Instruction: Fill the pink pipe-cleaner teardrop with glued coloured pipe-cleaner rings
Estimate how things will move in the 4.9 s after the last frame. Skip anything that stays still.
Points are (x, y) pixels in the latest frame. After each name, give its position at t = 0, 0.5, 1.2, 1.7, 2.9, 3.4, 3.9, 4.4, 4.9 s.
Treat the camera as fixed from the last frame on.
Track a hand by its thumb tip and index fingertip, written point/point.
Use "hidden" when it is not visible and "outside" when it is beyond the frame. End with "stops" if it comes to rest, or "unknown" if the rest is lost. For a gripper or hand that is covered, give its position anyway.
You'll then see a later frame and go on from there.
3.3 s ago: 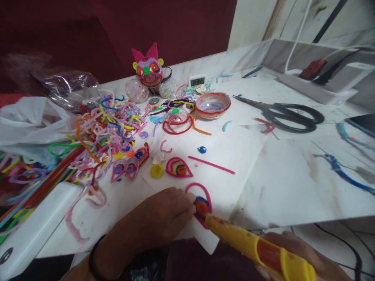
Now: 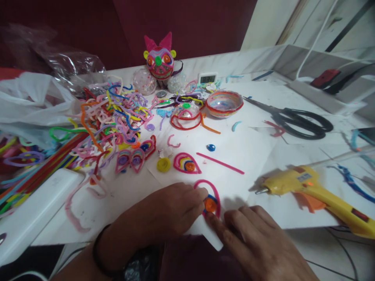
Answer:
left hand: (202, 214)/(202, 210) (202, 213)/(204, 210) (205, 212)/(206, 206) (203, 209)/(207, 206) (211, 210)/(207, 211) (208, 213)/(207, 213) (206, 213)/(205, 213) stops
right hand: (228, 234)/(210, 218) (215, 205)/(211, 211) (217, 206)/(209, 217) (222, 204)/(215, 212) (210, 204)/(214, 212) (224, 233)/(212, 231) (222, 228)/(207, 222) (222, 233)/(206, 217) (223, 231)/(204, 213)

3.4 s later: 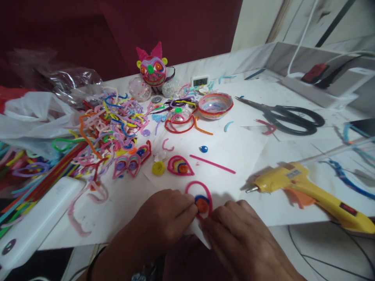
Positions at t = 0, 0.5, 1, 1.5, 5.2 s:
left hand: (196, 214)/(198, 214) (194, 214)/(196, 214) (194, 217)/(195, 214) (194, 216)/(196, 211) (201, 202)/(210, 201)
right hand: (212, 232)/(204, 231) (211, 228)/(199, 222) (211, 232)/(198, 218) (211, 230)/(197, 214) unknown

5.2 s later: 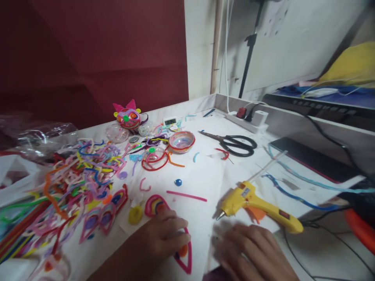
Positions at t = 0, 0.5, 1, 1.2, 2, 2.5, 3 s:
yellow hot glue gun: (249, 197) (243, 192) (246, 195) stops
left hand: (181, 247)/(190, 242) (179, 247)/(189, 240) (181, 247)/(190, 241) (181, 247)/(190, 242) (180, 245)/(190, 240) (181, 244)/(192, 248) (177, 250)/(195, 236)

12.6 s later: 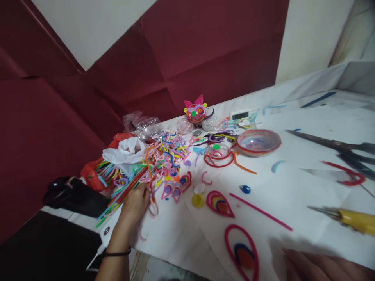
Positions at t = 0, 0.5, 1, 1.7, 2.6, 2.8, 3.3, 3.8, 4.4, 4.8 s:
short pale pink pipe cleaner: hidden (137, 182) (163, 181) (173, 176) (230, 228) (232, 229) (234, 234) (239, 244) (242, 251) (245, 250)
left hand: (148, 190)/(150, 192) (135, 178)/(135, 177) (164, 182)/(162, 180) (168, 186)/(171, 182) (222, 236)/(228, 240) (225, 240)/(228, 245) (224, 241)/(229, 244) (231, 248)/(234, 252) (239, 256)/(242, 260) (240, 255)/(242, 258)

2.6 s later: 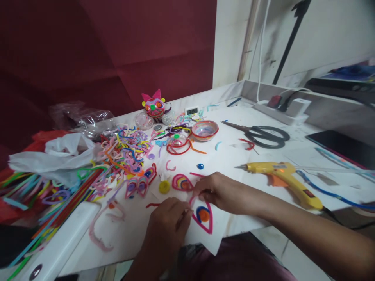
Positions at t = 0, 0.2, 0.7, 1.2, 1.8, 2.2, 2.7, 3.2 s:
short pale pink pipe cleaner: (192, 201) (194, 202) (196, 205) (200, 208) (202, 212) (204, 210) stops
left hand: (188, 209)/(192, 212) (190, 212)/(193, 215) (189, 213)/(193, 214) (195, 215)/(197, 217) (200, 217)/(203, 219) (201, 217)/(202, 218) (202, 220)/(206, 220) (204, 217)/(206, 218)
right hand: (204, 196)/(195, 203) (206, 198)/(201, 203) (207, 198)/(204, 205) (208, 209)/(213, 222) (206, 209)/(214, 226) (210, 210)/(218, 226) (212, 210)/(215, 223) (213, 210)/(216, 225)

